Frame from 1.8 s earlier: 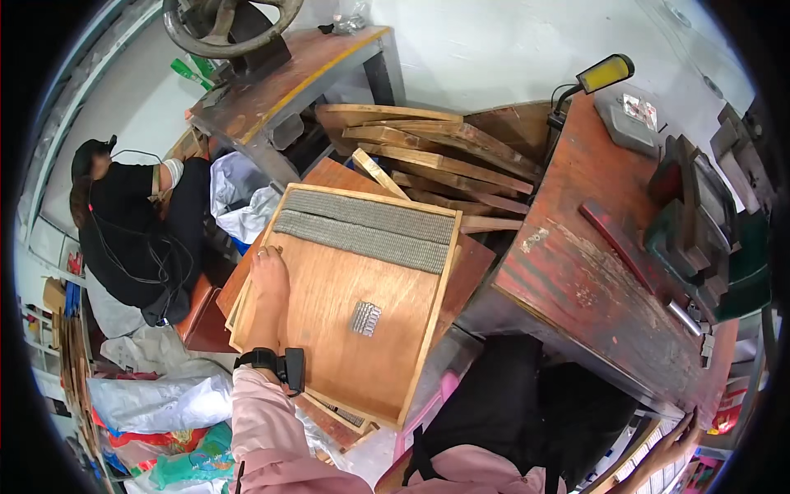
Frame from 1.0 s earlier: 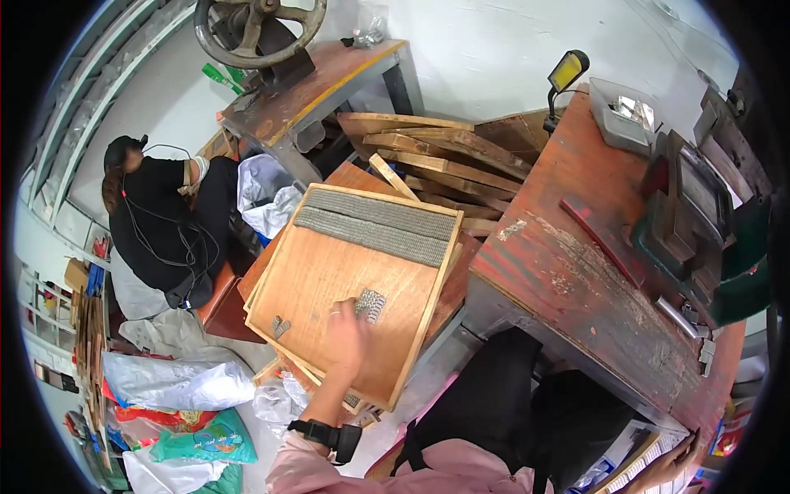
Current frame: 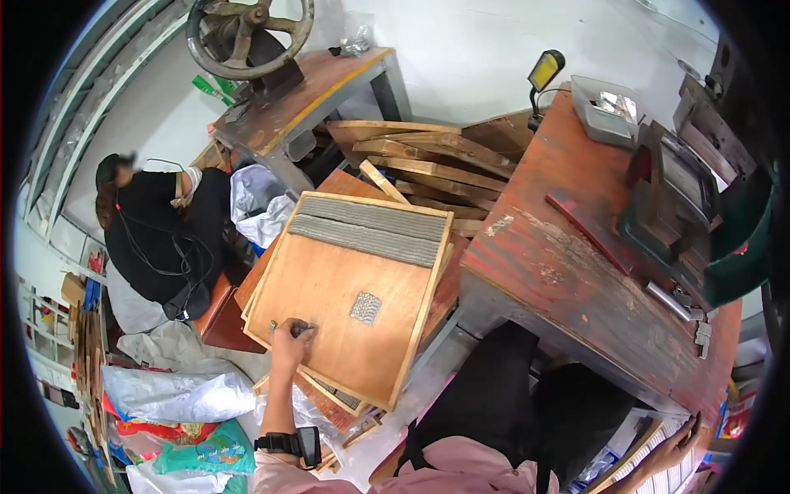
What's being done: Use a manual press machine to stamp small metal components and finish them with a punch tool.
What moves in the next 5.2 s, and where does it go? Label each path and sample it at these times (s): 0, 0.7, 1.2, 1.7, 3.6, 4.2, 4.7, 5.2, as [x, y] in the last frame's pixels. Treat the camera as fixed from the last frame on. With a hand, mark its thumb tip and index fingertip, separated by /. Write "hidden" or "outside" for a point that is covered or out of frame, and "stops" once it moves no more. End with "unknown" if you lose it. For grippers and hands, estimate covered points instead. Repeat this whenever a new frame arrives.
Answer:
metal watch band piece: [300, 329] [508, 360] [568, 409] [574, 414] [577, 419] [311, 334] stops
metal watch band piece: [273, 326] [273, 326] [273, 326] [273, 326] [273, 326] [273, 326] [272, 326] [359, 323]
left hand: [311, 330]/[305, 326] [493, 362]/[492, 343] [540, 403]/[546, 372] [549, 412]/[554, 379] [562, 422]/[571, 382] [324, 327]/[319, 328] [279, 328]/[269, 322] [375, 318]/[361, 311]
right hand: [692, 423]/[700, 414] [536, 409]/[559, 377] [554, 417]/[570, 393] [557, 425]/[570, 405] [562, 424]/[578, 412] [546, 407]/[582, 365] [553, 396]/[575, 362] [481, 395]/[491, 365]

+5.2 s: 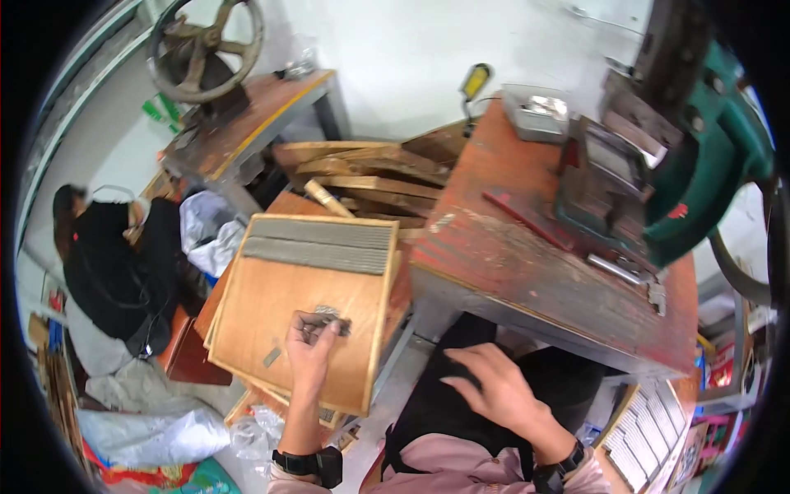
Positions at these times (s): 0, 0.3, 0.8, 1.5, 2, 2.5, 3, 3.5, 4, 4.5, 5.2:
stack of metal watch band pieces: hidden hidden hidden hidden hidden hidden hidden hidden hidden [348, 259] [341, 281]
metal watch band piece: [323, 326] [475, 359] [515, 376] [535, 373] [549, 370] [547, 373] [517, 372] [336, 318] hidden hidden hidden
left hand: [336, 325]/[322, 321] [467, 362]/[454, 343] [492, 383]/[487, 353] [506, 376]/[498, 352] [516, 384]/[522, 359] [515, 387]/[524, 364] [504, 382]/[501, 369] [343, 322]/[337, 323] [304, 313]/[278, 301] [357, 284]/[350, 266] [349, 288]/[325, 269]
right hand: [449, 381]/[453, 351] [469, 367]/[473, 338] [508, 368]/[502, 359] [513, 387]/[520, 362] [529, 383]/[539, 361] [524, 387]/[535, 365] [510, 385]/[518, 368] [504, 377]/[516, 347] [513, 371]/[523, 347] [521, 370]/[528, 345] [521, 374]/[528, 350]

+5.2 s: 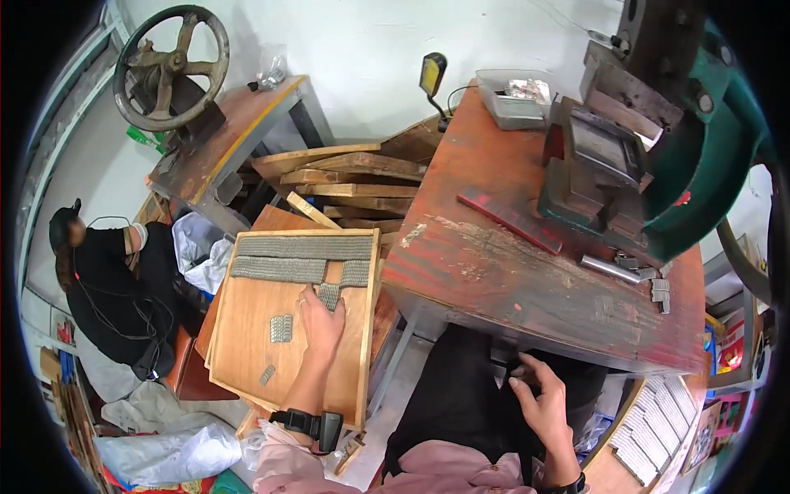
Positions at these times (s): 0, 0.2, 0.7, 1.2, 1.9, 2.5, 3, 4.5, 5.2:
red flat bar: [510, 222] [510, 222] [510, 222] [510, 222] [510, 222] [510, 222] [510, 222] [566, 139] [573, 142]
stack of metal watch band pieces: [328, 294] [323, 292] [382, 276] [572, 305] [569, 306] [612, 187] [591, 139] [614, 134] [614, 134]
left hand: [336, 301]/[310, 284] [333, 301]/[310, 284] [386, 306]/[373, 245] [553, 325]/[576, 269] [554, 326]/[574, 263] [583, 203]/[555, 106] [530, 147]/[526, 103] [579, 145]/[552, 114] [587, 152]/[567, 123]
right hand: [515, 383]/[522, 357] [521, 384]/[532, 360] [576, 374]/[595, 346] [577, 327]/[602, 273] [577, 315]/[596, 263] [610, 218]/[668, 159] [599, 149]/[639, 118] [631, 314]/[642, 305] [741, 320]/[751, 307]

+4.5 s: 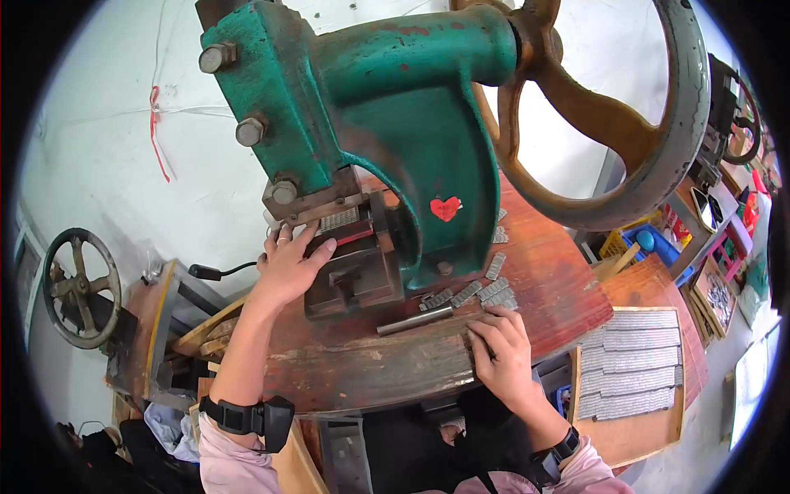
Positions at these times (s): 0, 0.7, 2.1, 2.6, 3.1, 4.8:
large spoked press handwheel: [562, 77] [562, 77] hidden hidden [543, 67] [558, 53]
left hand: [331, 242]/[314, 222] [342, 241]/[327, 221] [338, 239]/[335, 234] [339, 238]/[325, 227] stops
right hand: [474, 334]/[474, 323] [587, 270]/[581, 256] unknown

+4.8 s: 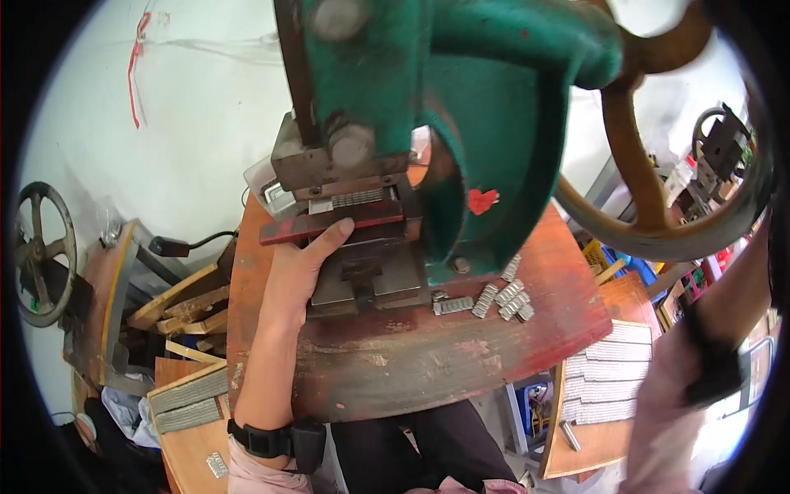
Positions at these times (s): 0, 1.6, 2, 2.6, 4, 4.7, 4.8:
red flat bar: [332, 222] [339, 252] [334, 352] stops
steel cylindrical punch rod: [570, 436] [570, 436] [570, 436] [570, 436] [566, 429] [532, 362] [502, 354]
large spoked press handwheel: [630, 77] hidden hidden [661, 80] hidden hidden hidden
stack of metal watch band pieces: [357, 198] [357, 198] [357, 198] [337, 214] [467, 373] [454, 373] [453, 374]
left hand: [348, 222]/[331, 204] [323, 276]/[293, 251] [320, 282]/[290, 243] [350, 227]/[313, 206] [454, 374]/[427, 352] [459, 384]/[438, 336] [463, 384]/[438, 340]

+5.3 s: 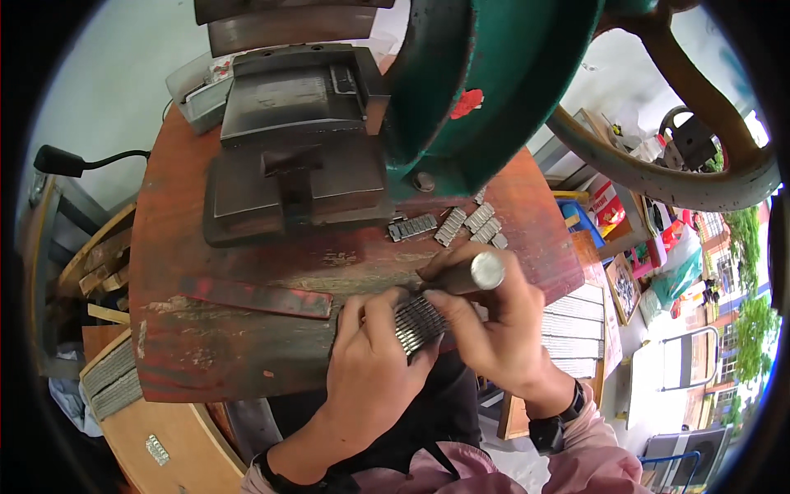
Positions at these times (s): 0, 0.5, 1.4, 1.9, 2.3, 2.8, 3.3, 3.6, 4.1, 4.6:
steel cylindrical punch rod: [463, 277] [471, 284] [478, 283] [497, 305] [476, 290] [496, 305] [496, 291] [505, 292] [488, 304] [496, 305]
left hand: [430, 338]/[397, 295] [431, 338]/[398, 295] [433, 334]/[407, 299] stops
right hand: [431, 293]/[448, 247] [436, 299]/[455, 257] [446, 305]/[468, 263] [457, 315]/[478, 275] [450, 312]/[466, 267] [447, 312]/[465, 272] [451, 310]/[468, 265] [463, 316]/[482, 272] [462, 324]/[472, 285] [451, 319]/[467, 280]

